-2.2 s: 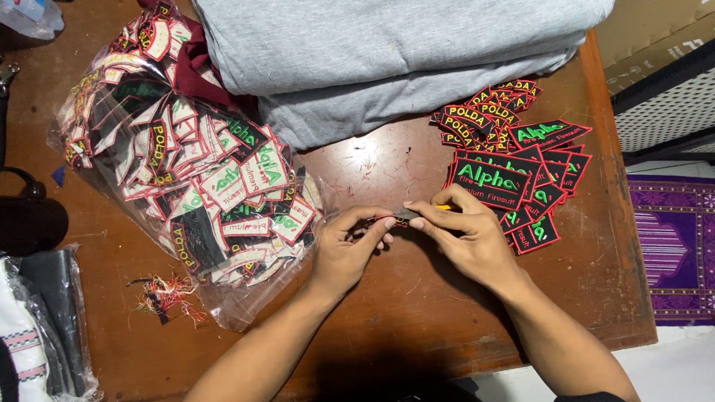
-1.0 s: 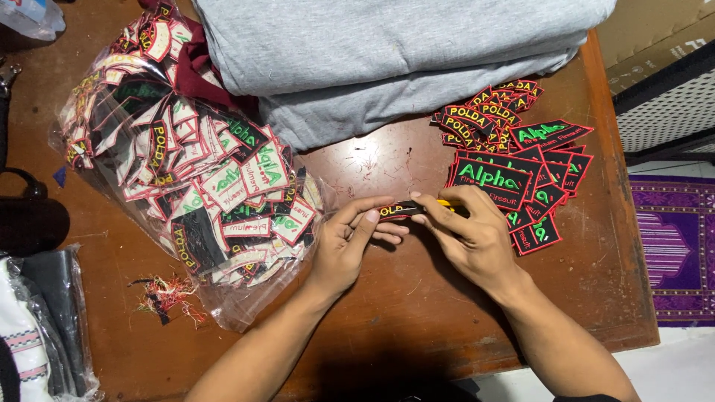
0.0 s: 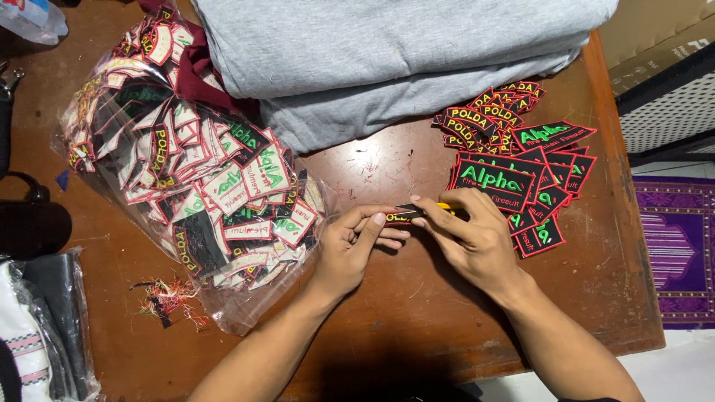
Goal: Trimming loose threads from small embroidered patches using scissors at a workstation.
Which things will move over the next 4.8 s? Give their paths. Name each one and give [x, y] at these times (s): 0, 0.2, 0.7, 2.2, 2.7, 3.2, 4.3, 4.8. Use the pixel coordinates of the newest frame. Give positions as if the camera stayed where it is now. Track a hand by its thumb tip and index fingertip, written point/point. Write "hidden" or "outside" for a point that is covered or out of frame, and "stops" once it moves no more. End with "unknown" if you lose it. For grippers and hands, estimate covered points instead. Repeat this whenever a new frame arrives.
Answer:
black POLDA patch with red border: [399, 218] [398, 219] [401, 227] [402, 235] [403, 235] [402, 233] [391, 209] [397, 213]
left hand: [379, 214]/[395, 208] [380, 214]/[395, 209] [385, 218]/[395, 220] [390, 220]/[397, 229] [390, 221]/[397, 228] [389, 219]/[396, 228] [379, 209]/[381, 191] [392, 221]/[379, 198]

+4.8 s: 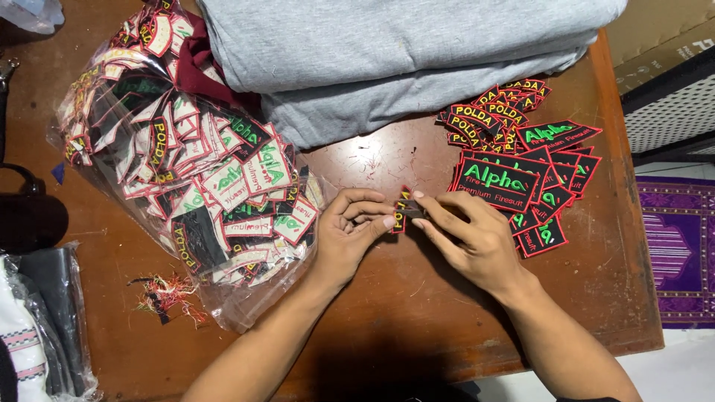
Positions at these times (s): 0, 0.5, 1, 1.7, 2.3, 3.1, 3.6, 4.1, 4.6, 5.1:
left hand: [395, 219]/[382, 196] [391, 218]/[379, 199] [392, 219]/[381, 202] [392, 220]/[382, 202] [390, 222]/[378, 205] [391, 224]/[380, 208] [393, 224]/[380, 209] [391, 220]/[381, 206] [391, 221]/[380, 208] [393, 224]/[382, 214]
right hand: [418, 220]/[414, 200] [419, 224]/[408, 206] [419, 227]/[407, 206] [419, 227]/[408, 209] [416, 229]/[407, 212] [426, 223]/[407, 212] [425, 225]/[409, 212] [412, 225]/[403, 209] [413, 226]/[406, 211] [415, 226]/[406, 215]

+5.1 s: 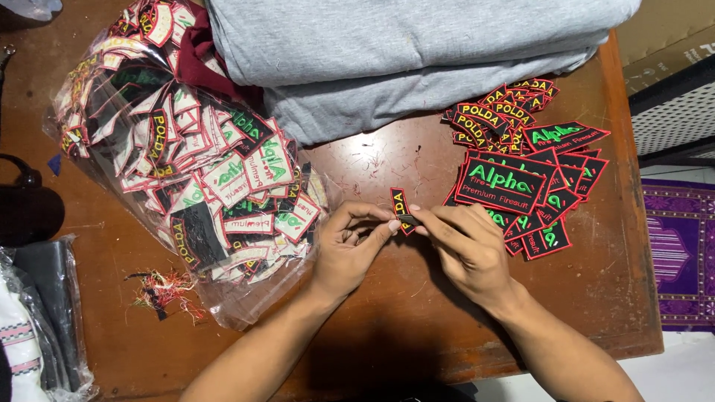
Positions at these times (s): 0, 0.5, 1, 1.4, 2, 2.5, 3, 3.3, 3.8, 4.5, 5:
black POLDA patch with red border: [401, 211] [396, 205] [406, 212] [414, 222] [406, 234] [413, 219] [415, 218] [413, 221] [397, 229] [403, 234] [400, 236]
yellow-handled thread snips: [429, 224] [432, 220] [430, 216] [456, 205] [454, 218] [466, 211] [466, 212] [467, 212] [457, 220] [465, 223] [483, 215]
left hand: [396, 225]/[386, 214] [389, 215]/[378, 204] [400, 222]/[388, 209] [404, 228]/[395, 212] [390, 212]/[395, 200] [384, 214]/[395, 200] [397, 228]/[407, 226] [388, 224]/[406, 224] [399, 223]/[407, 217] stops
right hand: [420, 227]/[410, 216] [423, 219]/[414, 202] [426, 221]/[418, 204] [457, 200]/[442, 178] [427, 217]/[425, 225] [436, 209]/[434, 210] [437, 208]/[435, 208] [437, 209]/[435, 209] [439, 216]/[429, 197] [432, 220]/[428, 202] [460, 200]/[441, 203]

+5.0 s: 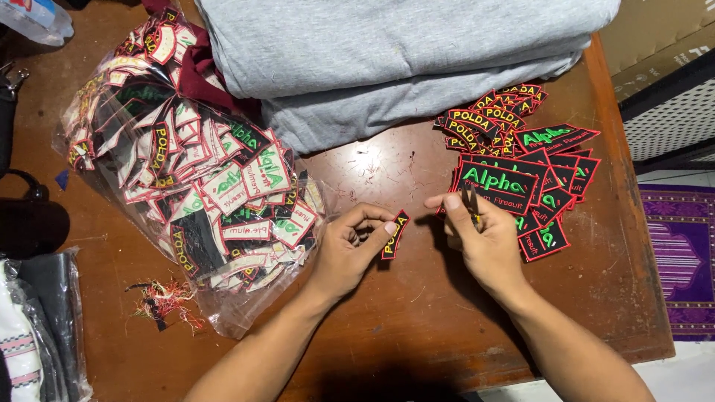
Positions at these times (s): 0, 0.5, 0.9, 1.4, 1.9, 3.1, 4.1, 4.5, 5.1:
black POLDA patch with red border: [393, 236] [407, 231] [394, 220] stops
yellow-handled thread snips: [474, 212] [456, 219] [428, 223] [425, 224] [423, 225] stops
left hand: [394, 225]/[396, 218] [406, 237]/[410, 226] [389, 220]/[395, 215] [386, 220]/[392, 215] stops
right hand: [450, 198]/[433, 202] [422, 220]/[417, 223] [415, 230]/[416, 206] [411, 226]/[406, 206] [411, 225]/[404, 207] [410, 226]/[404, 210] [417, 228]/[402, 215] [409, 228]/[398, 218] [410, 226]/[399, 216]

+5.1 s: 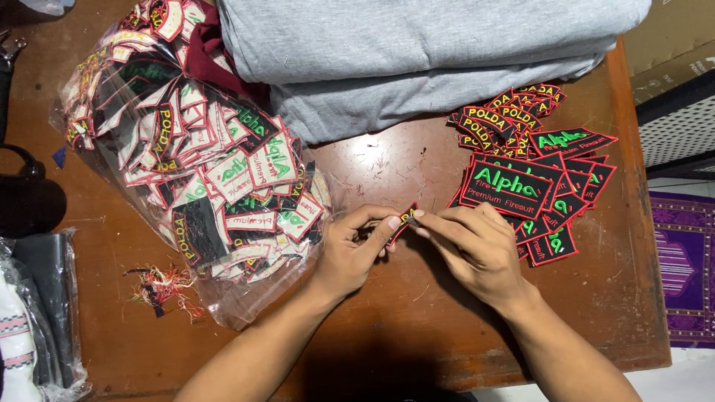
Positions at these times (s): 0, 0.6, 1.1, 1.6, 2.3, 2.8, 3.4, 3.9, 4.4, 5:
black POLDA patch with red border: [401, 223] [402, 228] [403, 233] [403, 232] [406, 231] [407, 237] [411, 230] [407, 233] [412, 230] [412, 224]
yellow-handled thread snips: [432, 228] [434, 222] [436, 220] [438, 221] [446, 216] [455, 224] [453, 225] [451, 228] [453, 227] [461, 217]
left hand: [396, 222]/[403, 218] [397, 225]/[404, 225] [398, 227]/[406, 227] [398, 226]/[405, 226] [398, 227]/[406, 226] [405, 231]/[413, 234] [409, 240]/[413, 236] [399, 241]/[414, 237] [409, 241]/[414, 240] [403, 228]/[414, 228]
right hand: [423, 227]/[413, 216] [429, 226]/[414, 215] [433, 226]/[416, 220] [433, 225]/[419, 220] [436, 216]/[425, 207] [427, 225]/[431, 235] [428, 226]/[427, 229] [425, 228]/[427, 236] [428, 227]/[426, 231] [439, 216]/[432, 216]

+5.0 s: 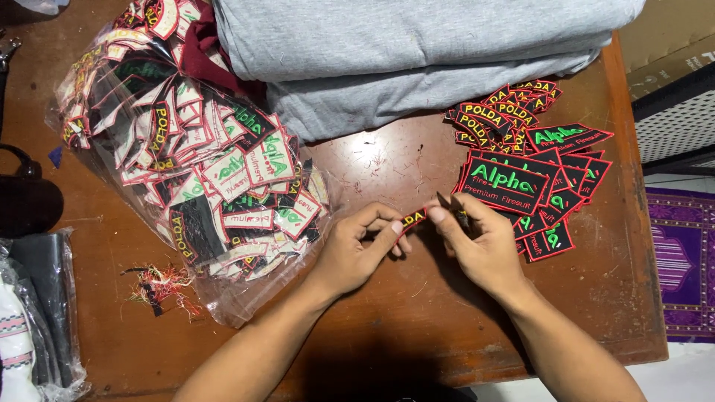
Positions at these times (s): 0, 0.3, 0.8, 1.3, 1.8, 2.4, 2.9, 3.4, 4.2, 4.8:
black POLDA patch with red border: [409, 221] [394, 207] [398, 216] [397, 216] [397, 212] [396, 213] [397, 214] stops
yellow-handled thread snips: [458, 213] [437, 216] [434, 219] [435, 220] [435, 221] [431, 223] stops
left hand: [401, 225]/[411, 225] [384, 211]/[392, 205] [392, 218]/[396, 214] [392, 219]/[397, 213] [394, 214]/[399, 208] [393, 215]/[398, 212] [395, 217]/[399, 210] stops
right hand: [437, 213]/[429, 213] [424, 219]/[420, 190] [417, 221]/[413, 199] [418, 221]/[412, 199] [420, 222]/[413, 202] [420, 221]/[410, 205] [423, 222]/[412, 206] [421, 227]/[408, 214] stops

